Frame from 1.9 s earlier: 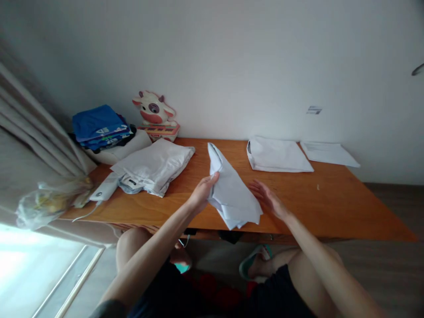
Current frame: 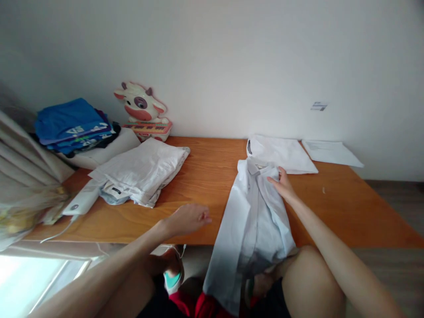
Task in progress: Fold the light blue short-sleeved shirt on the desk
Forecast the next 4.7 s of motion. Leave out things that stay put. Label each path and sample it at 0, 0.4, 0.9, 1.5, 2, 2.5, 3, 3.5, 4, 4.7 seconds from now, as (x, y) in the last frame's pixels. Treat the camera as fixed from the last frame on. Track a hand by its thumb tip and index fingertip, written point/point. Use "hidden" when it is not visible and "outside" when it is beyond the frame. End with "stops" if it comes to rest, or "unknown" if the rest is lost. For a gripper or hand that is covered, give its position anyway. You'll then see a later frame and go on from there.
light blue short-sleeved shirt: (252, 225) (260, 212) (235, 216) (233, 214) (232, 215) (234, 213) (240, 212) stops
left hand: (210, 222)/(206, 226) (249, 218)/(256, 205) (213, 194)/(203, 193) (207, 228)/(206, 215) (210, 209)/(199, 203) (189, 179)/(190, 185) (203, 187)/(204, 181) (214, 228)/(225, 205) unknown
right hand: (268, 176)/(275, 166) (259, 189)/(257, 182) (268, 185)/(267, 179) (251, 196)/(253, 191) (250, 195)/(258, 190) (286, 187)/(285, 185) (267, 186)/(260, 181) unknown

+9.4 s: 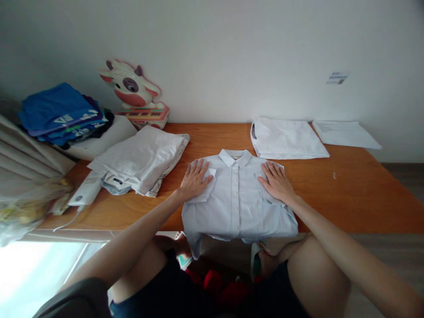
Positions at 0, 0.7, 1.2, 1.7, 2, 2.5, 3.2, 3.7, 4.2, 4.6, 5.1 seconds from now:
light blue short-sleeved shirt: (237, 197) (234, 194) (233, 194) (234, 194) (234, 194) (234, 194) (232, 196) (233, 220) (233, 222) (233, 215) (235, 210)
left hand: (211, 177)/(208, 163) (208, 169)/(203, 157) (211, 177)/(209, 163) (194, 215)/(191, 206) (176, 224)/(179, 215) (178, 237)/(171, 239) (191, 248)/(191, 246) (181, 274)/(171, 259) (185, 286)/(181, 270) (194, 290)/(192, 263) (200, 305)/(208, 264)
right hand: (260, 179)/(263, 165) (254, 167)/(256, 155) (252, 179)/(254, 164) (252, 179)/(254, 164) (252, 180)/(254, 164) (254, 177)/(256, 161) (280, 239)/(284, 233) (285, 272)/(294, 251) (286, 265)/(283, 255) (187, 182)/(195, 175) (199, 169)/(196, 164)

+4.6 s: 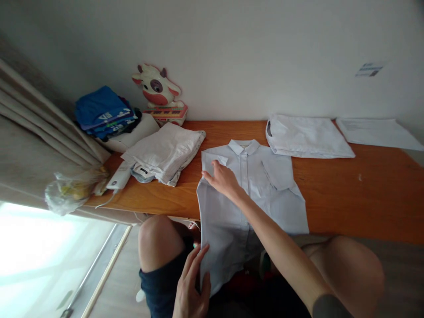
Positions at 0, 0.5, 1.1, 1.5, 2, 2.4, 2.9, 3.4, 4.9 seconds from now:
light blue short-sleeved shirt: (246, 208) (248, 204) (254, 197) (255, 193) (255, 193) (255, 196) (254, 197) (253, 192) (243, 189)
left hand: (208, 271)/(207, 247) (213, 285)/(221, 251) (233, 290)/(244, 258) (227, 256)/(219, 243) (227, 229)/(224, 226) (226, 239)/(227, 241) (227, 242)/(227, 247) (229, 220)/(228, 217) (258, 206)/(265, 194)
right hand: (204, 174)/(211, 169) (214, 164)/(212, 159) (232, 164)/(229, 154) (233, 161)/(231, 155) (236, 159)/(234, 153) (236, 161)/(231, 154) (225, 168)/(225, 156) (231, 162)/(229, 154) (271, 177)/(272, 160)

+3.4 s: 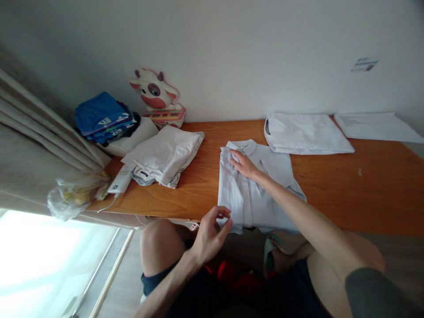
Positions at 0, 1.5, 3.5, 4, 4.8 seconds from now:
light blue short-sleeved shirt: (254, 190) (243, 187) (235, 199) (231, 197) (231, 189)
left hand: (230, 219)/(229, 217) (259, 204)/(266, 191) (244, 173)/(245, 165) (245, 174)/(246, 167) (245, 176)/(246, 163)
right hand: (230, 161)/(227, 153) (270, 174)/(271, 157) (265, 261)/(258, 248) (239, 264)/(225, 252) (253, 175)/(244, 171)

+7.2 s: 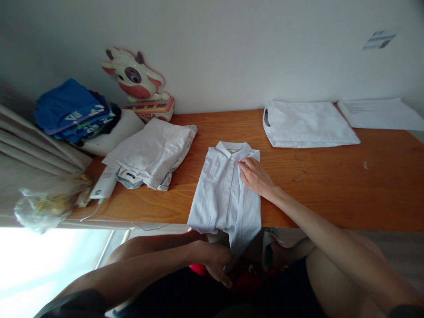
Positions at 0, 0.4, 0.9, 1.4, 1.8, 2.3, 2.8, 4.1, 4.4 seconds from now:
light blue short-sleeved shirt: (227, 191) (227, 191) (228, 190) (234, 190) (237, 189) (236, 188) (237, 189) (241, 231) (238, 202)
left hand: (231, 291)/(234, 273) (239, 284)/(247, 260) (225, 185)/(226, 187) (229, 173)/(227, 158) (229, 172)/(227, 157) (216, 190)/(212, 197) unknown
right hand: (243, 171)/(235, 165) (243, 168)/(240, 170) (241, 172)/(237, 162) (240, 171)/(236, 157) (240, 176)/(237, 161) (258, 193)/(256, 197) (269, 237)/(265, 226) (301, 304)/(282, 298) (268, 201)/(264, 199)

